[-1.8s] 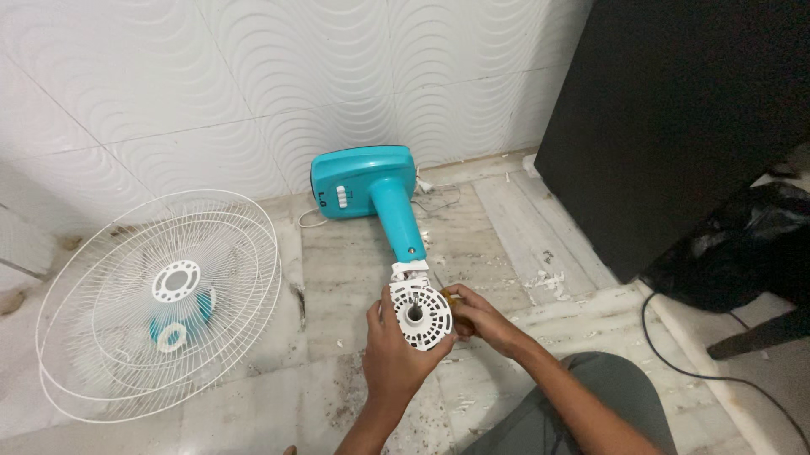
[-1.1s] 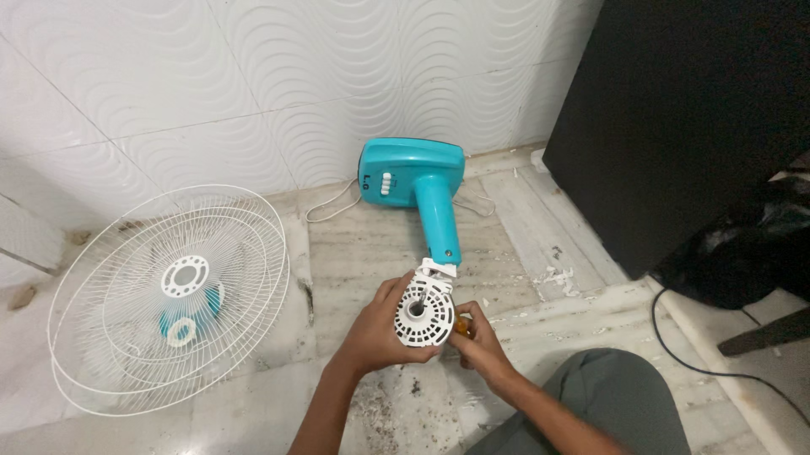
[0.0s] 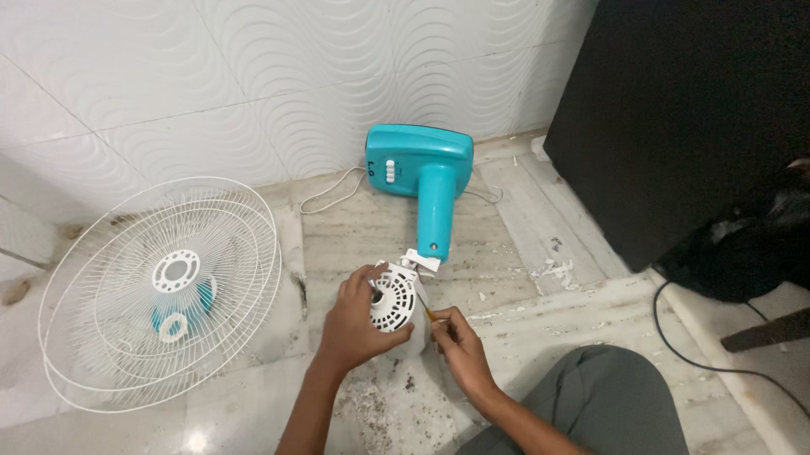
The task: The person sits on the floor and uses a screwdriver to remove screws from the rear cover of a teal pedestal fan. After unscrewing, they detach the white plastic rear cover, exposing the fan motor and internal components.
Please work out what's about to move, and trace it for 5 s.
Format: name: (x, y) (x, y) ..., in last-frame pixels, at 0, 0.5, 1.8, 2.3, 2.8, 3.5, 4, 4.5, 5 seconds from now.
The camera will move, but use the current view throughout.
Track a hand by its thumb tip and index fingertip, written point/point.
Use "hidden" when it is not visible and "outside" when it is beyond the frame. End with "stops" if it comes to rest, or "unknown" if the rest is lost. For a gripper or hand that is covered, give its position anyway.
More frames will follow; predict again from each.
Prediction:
white round slotted motor cover: (391, 301) (381, 299) (378, 298) (375, 296) (374, 295) (372, 296) (373, 298) (371, 299) (379, 300)
yellow-handled screwdriver: (432, 316) (418, 311) (415, 310) (410, 317) (408, 320) (407, 322) (412, 313) (411, 311) (412, 303)
left hand: (408, 329)/(382, 266) (399, 331)/(376, 267) (395, 330)/(375, 268) (391, 326)/(371, 265) (392, 324)/(371, 264) (388, 324)/(368, 266) (386, 329)/(372, 268) stops
right hand: (435, 326)/(431, 322) (422, 319)/(416, 313) (419, 318)/(412, 312) (417, 326)/(410, 323) (411, 332)/(407, 330) (406, 333)/(405, 329) (413, 321)/(407, 314) (414, 319)/(411, 315) (412, 311)/(406, 304)

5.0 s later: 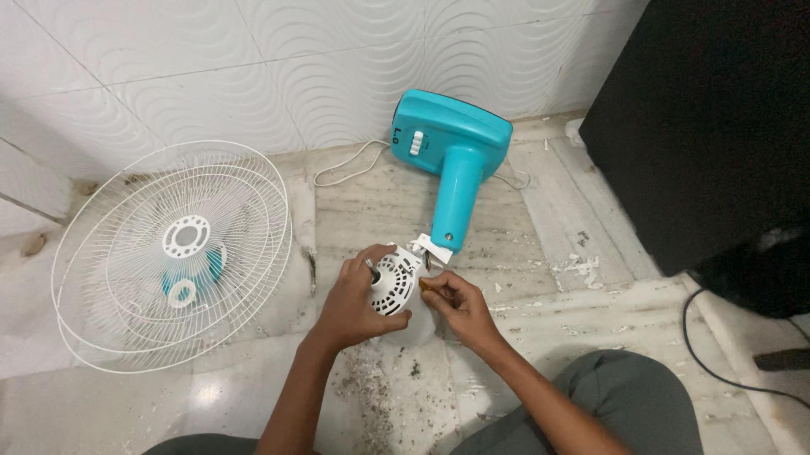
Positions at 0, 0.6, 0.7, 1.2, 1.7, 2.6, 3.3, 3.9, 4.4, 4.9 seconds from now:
teal fan body with motor: (458, 190) (456, 189) (455, 191) (456, 192) (458, 189) (461, 185) (458, 174) stops
white round slotted motor cover: (392, 282) (399, 283) (405, 285) (422, 289) (428, 290) (421, 285) (411, 263) (410, 265) (414, 266) (418, 267)
yellow-handled screwdriver: (427, 287) (436, 284) (440, 285) (456, 286) (459, 292) (468, 300) (445, 310) (436, 302) (442, 308) (449, 307)
left hand: (402, 317)/(392, 249) (414, 317)/(396, 250) (417, 320)/(398, 251) (430, 321)/(408, 252) (437, 321)/(414, 255) (435, 329)/(395, 261) (429, 304)/(385, 241) (427, 303)/(382, 243) (430, 306)/(387, 245) (435, 312)/(378, 243)
right hand: (425, 295)/(420, 287) (440, 293)/(438, 288) (444, 294)/(444, 292) (460, 293)/(464, 294) (457, 297)/(462, 298) (462, 305)/(461, 300) (441, 319)/(449, 316) (433, 308)/(438, 304) (440, 315)/(443, 317) (443, 315)/(450, 314)

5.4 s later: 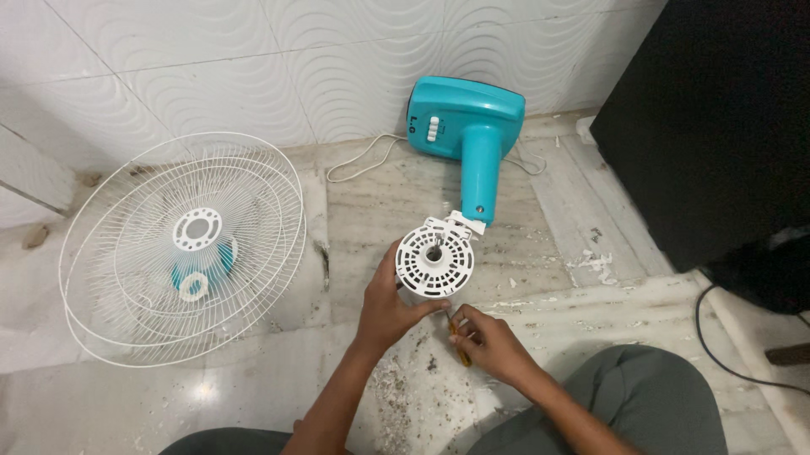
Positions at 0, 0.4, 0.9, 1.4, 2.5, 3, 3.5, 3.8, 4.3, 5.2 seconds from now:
white round slotted motor cover: (435, 260) (453, 268) (469, 270) stops
yellow-handled screwdriver: (457, 339) (439, 346) (435, 334) (430, 332) (437, 328) (438, 338) (442, 339) (447, 337) (435, 349) (543, 270)
left hand: (450, 303)/(412, 236) (457, 315)/(413, 239) (435, 302)/(443, 258) (439, 301)/(450, 261) (444, 298)/(449, 260) (441, 300)/(447, 260) (444, 302)/(450, 260) (438, 306)/(445, 256) (426, 274)/(441, 254) (432, 279)/(426, 243)
right hand: (452, 340)/(456, 331) (435, 335)/(440, 321) (432, 331)/(436, 330) (433, 324)/(435, 322) (440, 318)/(440, 314) (443, 320)/(441, 323) (444, 319)/(442, 323) (446, 321)/(444, 318) (430, 342)/(430, 345) (522, 262)/(529, 266)

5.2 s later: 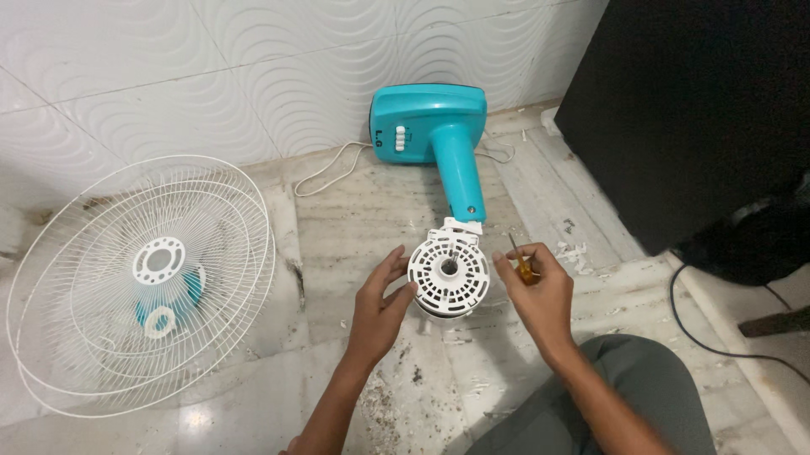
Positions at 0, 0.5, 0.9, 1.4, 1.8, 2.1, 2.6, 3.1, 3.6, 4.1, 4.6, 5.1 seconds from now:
white round slotted motor cover: (448, 273) (454, 275) (456, 266) (470, 266) (449, 264) (432, 275) (426, 268) (410, 251) (423, 261) (545, 179) (573, 219) (570, 227)
yellow-handled screwdriver: (523, 265) (498, 258) (505, 246) (523, 246) (519, 267) (508, 280) (505, 280) (467, 309) (465, 323) (604, 224) (601, 232) (587, 244)
left hand: (413, 286)/(402, 250) (422, 287)/(421, 256) (422, 283)/(416, 252) (430, 283)/(423, 250) (402, 283)/(401, 261) (379, 281)/(380, 259) (381, 284)/(376, 256) (371, 280)/(360, 248) (384, 286)/(373, 254) (376, 284)/(368, 261) (378, 287)/(371, 264) (383, 290)/(380, 266)
right hand: (501, 259)/(508, 263) (488, 253)/(478, 251) (485, 245)/(476, 233) (513, 257)/(495, 228) (493, 271)/(491, 252) (483, 279)/(477, 258) (476, 278)/(474, 254) (472, 275)/(443, 295) (487, 274)/(432, 304) (568, 224)/(580, 201) (564, 242)/(607, 218) (559, 258)/(599, 241)

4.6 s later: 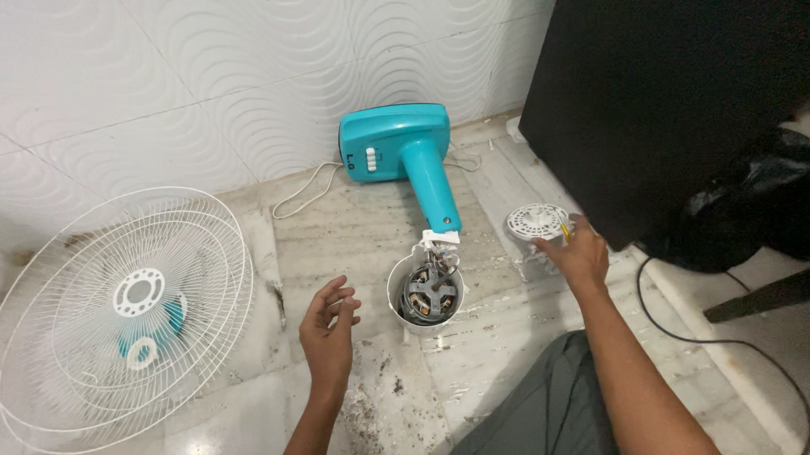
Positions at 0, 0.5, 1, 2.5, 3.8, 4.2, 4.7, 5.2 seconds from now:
teal fan body with motor: (428, 181) (428, 181) (428, 181) (410, 214) (389, 263) (393, 274) (393, 271) (390, 263)
yellow-handled screwdriver: (566, 233) (557, 245) (540, 250) (427, 267) (427, 281) (423, 305) (424, 301) (425, 295)
left hand: (352, 301)/(345, 279) (357, 303)/(353, 281) (394, 320)/(384, 286) (369, 372)/(324, 288) (261, 370)/(268, 288) (253, 363)/(243, 279) (270, 331)/(262, 323) (336, 331)/(344, 334)
right hand: (533, 245)/(571, 219) (531, 261)/(568, 241) (517, 246)/(515, 251) (411, 250)/(409, 263) (403, 257)/(411, 268) (410, 273)/(416, 279) (415, 271)/(423, 282) (414, 261)/(414, 271)

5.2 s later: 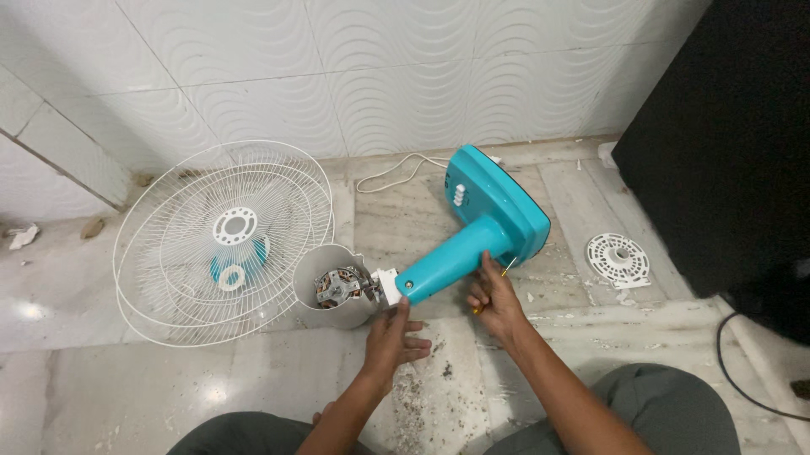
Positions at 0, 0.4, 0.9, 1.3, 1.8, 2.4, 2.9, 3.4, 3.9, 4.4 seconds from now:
teal fan body with motor: (461, 252) (462, 257) (469, 258) (468, 262) (472, 264) (473, 259) (472, 256) (474, 250) stops
yellow-handled screwdriver: (492, 288) (490, 287) (492, 291) (487, 297) (472, 298) (463, 295) (468, 308) (471, 289) (474, 308) (465, 297)
left hand: (405, 302)/(407, 308) (386, 295)/(397, 296) (390, 294)/(397, 288) (386, 293)/(397, 283) (387, 295)/(411, 286) (398, 273)/(413, 268) (418, 272)/(418, 261) (405, 263)/(417, 255) (405, 267)/(411, 261) (412, 277)/(427, 280)
right hand: (489, 254)/(484, 264) (476, 254)/(479, 263) (486, 260)/(484, 264) (479, 278)/(493, 285) (471, 288)/(487, 285) (470, 284)/(471, 246) (475, 247)/(468, 265) (485, 246)/(483, 260) (471, 312)/(470, 291) (455, 294)/(458, 289)

